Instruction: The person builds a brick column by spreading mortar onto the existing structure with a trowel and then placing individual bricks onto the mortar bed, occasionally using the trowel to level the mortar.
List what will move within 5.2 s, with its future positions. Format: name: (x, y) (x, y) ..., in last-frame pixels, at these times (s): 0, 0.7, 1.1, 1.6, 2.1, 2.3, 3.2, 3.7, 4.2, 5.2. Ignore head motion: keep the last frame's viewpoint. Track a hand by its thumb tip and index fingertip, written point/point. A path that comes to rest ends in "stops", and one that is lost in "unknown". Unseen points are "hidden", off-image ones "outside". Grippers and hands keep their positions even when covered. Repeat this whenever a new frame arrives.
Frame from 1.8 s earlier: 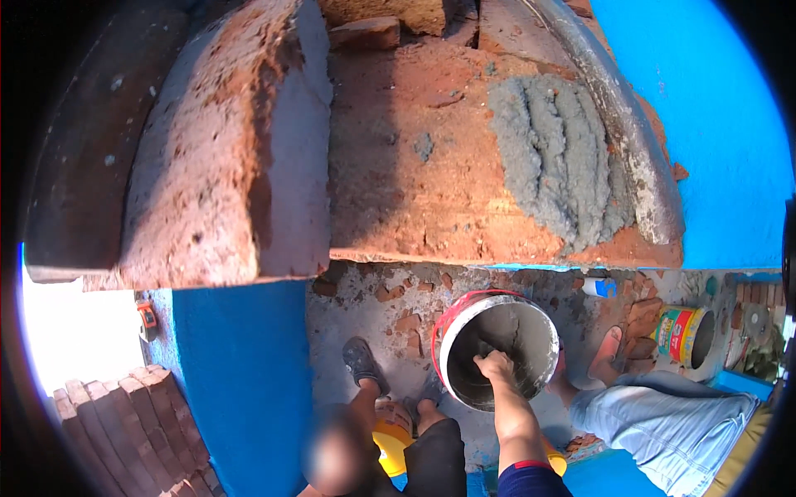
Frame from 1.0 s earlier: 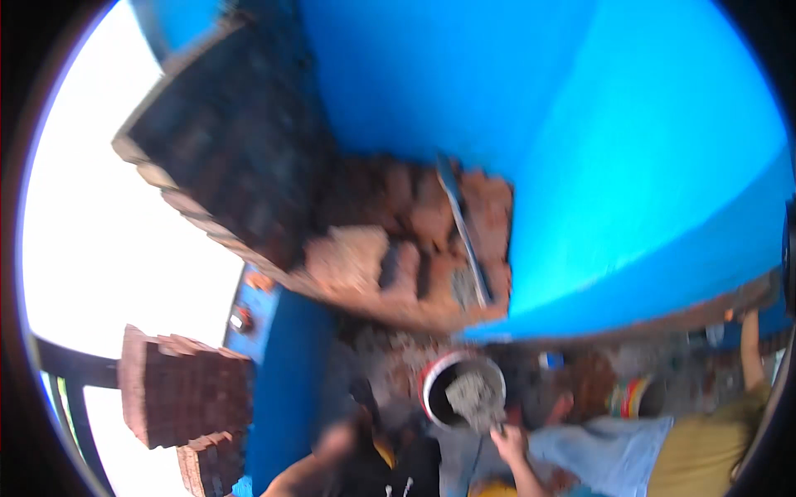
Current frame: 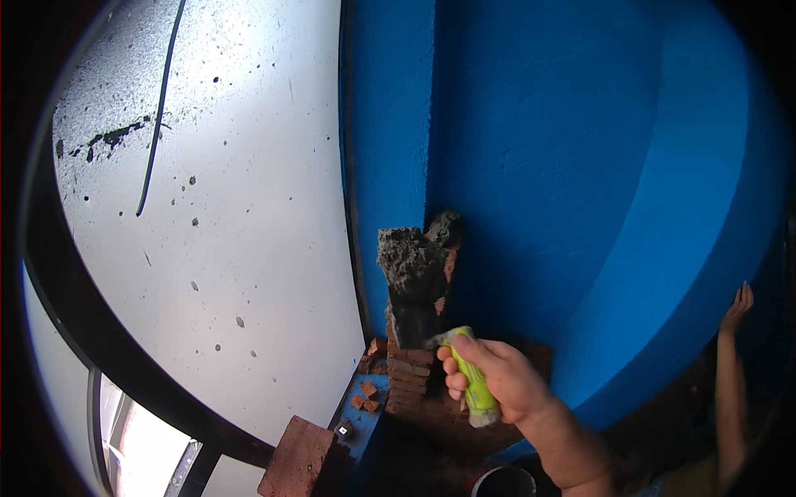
trowel with green handle: (429, 326) (454, 238) (480, 229) (486, 209) (493, 203) (485, 216) (485, 255) (480, 282) (509, 255) (486, 281)
left hand: (375, 487)/(372, 486) (373, 493)/(371, 494) outside outside outside outside outside outside outside outside
right hand: (462, 338)/(449, 358) (493, 242)/(474, 244) (512, 231)/(518, 246) (512, 227)/(524, 218) (516, 233)/(523, 221) (514, 249)/(515, 231) (527, 300)/(526, 275) (525, 322)/(518, 306) (532, 299)/(532, 299) (510, 328)/(501, 330)

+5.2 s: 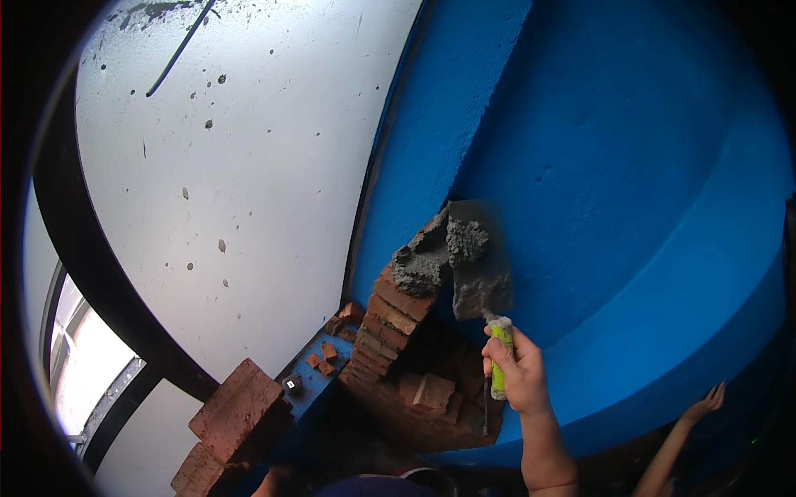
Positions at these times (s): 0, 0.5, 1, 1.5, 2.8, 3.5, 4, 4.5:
trowel with green handle: (484, 286) (491, 290) (510, 243) (490, 249) (501, 215) (507, 215) (508, 212) (514, 210)
left hand: (280, 477)/(281, 480) (286, 485)/(287, 488) (295, 484)/(296, 487) (289, 478)/(290, 481) (278, 466)/(279, 469) (280, 468)/(282, 471) (282, 471)/(284, 473) (287, 476)/(288, 479)
right hand: (493, 342)/(481, 340) (508, 360)/(517, 352) (531, 307)/(540, 296) (538, 277)/(537, 262) (521, 255)/(527, 236) (532, 253)/(537, 236) (523, 251)/(530, 235) (523, 254)/(533, 239)

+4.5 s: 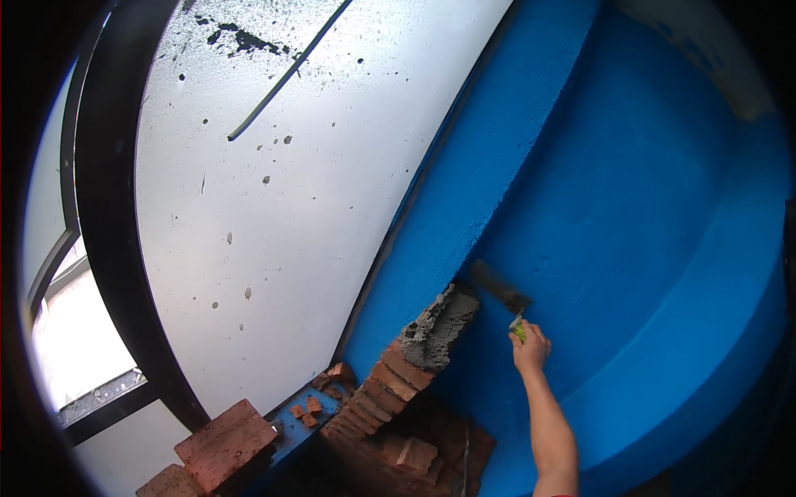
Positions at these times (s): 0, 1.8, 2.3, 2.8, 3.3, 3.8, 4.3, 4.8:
trowel with green handle: (507, 296) (457, 295) (439, 290) (462, 358) (443, 406) (458, 364) (485, 325) (476, 340)
left hand: outside outside outside (236, 483)/(237, 483) (236, 484)/(237, 484) (227, 491)/(228, 490) outside outside
right hand: (512, 336)/(522, 323) (469, 268)/(491, 268) (482, 274)/(487, 287) (482, 360)/(465, 373) (446, 429)/(452, 422) (469, 395)/(460, 389) (513, 314)/(511, 319) (517, 346)/(515, 330)

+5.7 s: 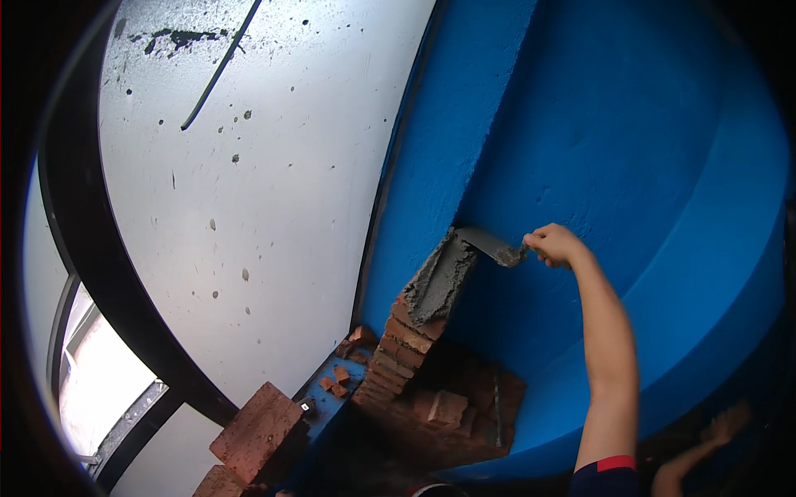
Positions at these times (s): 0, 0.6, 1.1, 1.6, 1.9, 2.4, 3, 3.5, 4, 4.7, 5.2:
trowel with green handle: (500, 250) (504, 303) (434, 371) (492, 340) (524, 315) (514, 302) (487, 310) (504, 294) (510, 241) stops
left hand: outside outside outside outside outside outside outside outside outside (301, 490)/(303, 492) (301, 494)/(305, 496)
right hand: (528, 238)/(533, 248) (521, 362)/(521, 356) (466, 418)/(471, 416) (521, 374)/(510, 376) (550, 367)/(528, 374) (517, 370)/(532, 352) (500, 380)/(513, 352) (549, 338)/(555, 324) (532, 268)/(538, 259) (530, 271)/(539, 251) (527, 273)/(538, 253)

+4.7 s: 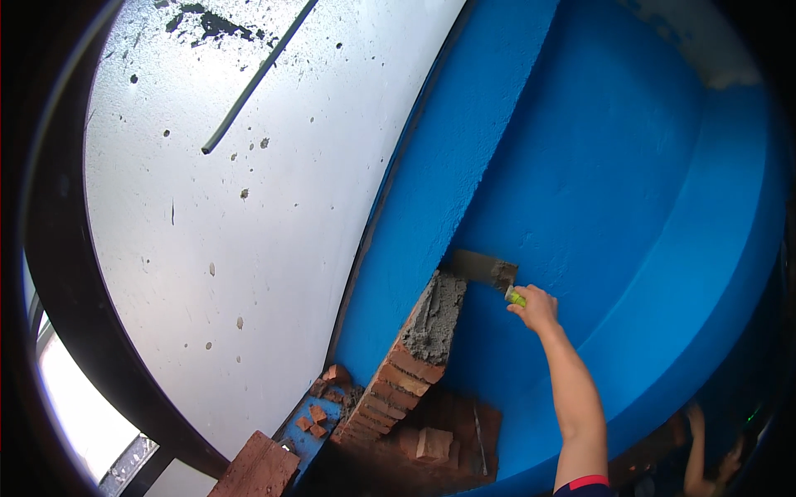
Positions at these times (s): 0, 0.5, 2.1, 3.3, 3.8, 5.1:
trowel with green handle: (491, 272) (491, 275) (519, 325) (487, 433) stops
steel brick cleaver: (480, 439) (480, 439) (480, 439) (480, 439) (476, 422) hidden
left hand: outside outside outside outside outside (415, 456)/(426, 423)
right hand: (509, 309)/(517, 290) (506, 312)/(516, 292) (528, 392)/(544, 371) (479, 454)/(487, 442) (463, 445)/(465, 446) outside

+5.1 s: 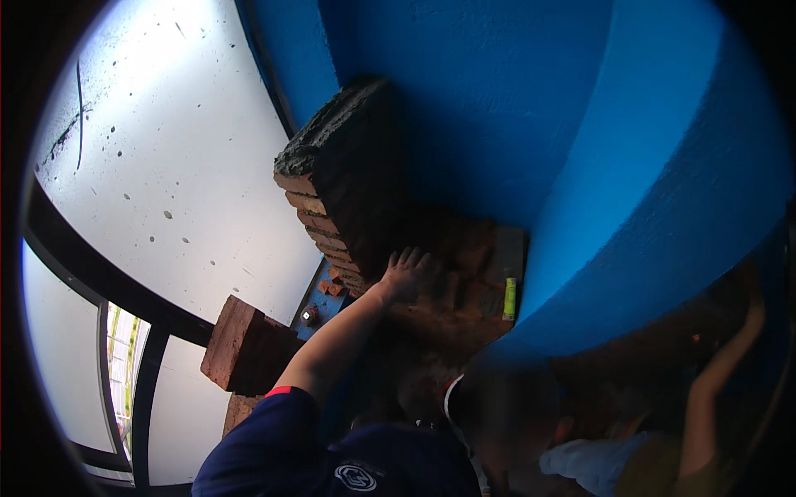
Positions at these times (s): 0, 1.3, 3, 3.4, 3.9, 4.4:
steel brick cleaver: hidden (491, 410) (462, 353) (384, 367) (371, 364) (408, 342)
long red brick: (433, 292) (433, 292) (382, 390) (381, 399) (376, 389) (352, 388)
broken half brick: (417, 273) hidden (421, 239) stops
left hand: (417, 296)/(423, 254) (444, 238)/(442, 234) (362, 371)/(387, 379) (372, 383)/(393, 395) (365, 375)/(387, 390) (348, 378)/(358, 366)
right hand: (483, 442)/(486, 457) (476, 448)/(475, 460) (488, 402)/(493, 409) (447, 397)/(463, 404) (445, 387)/(463, 390) (465, 383)/(476, 398)

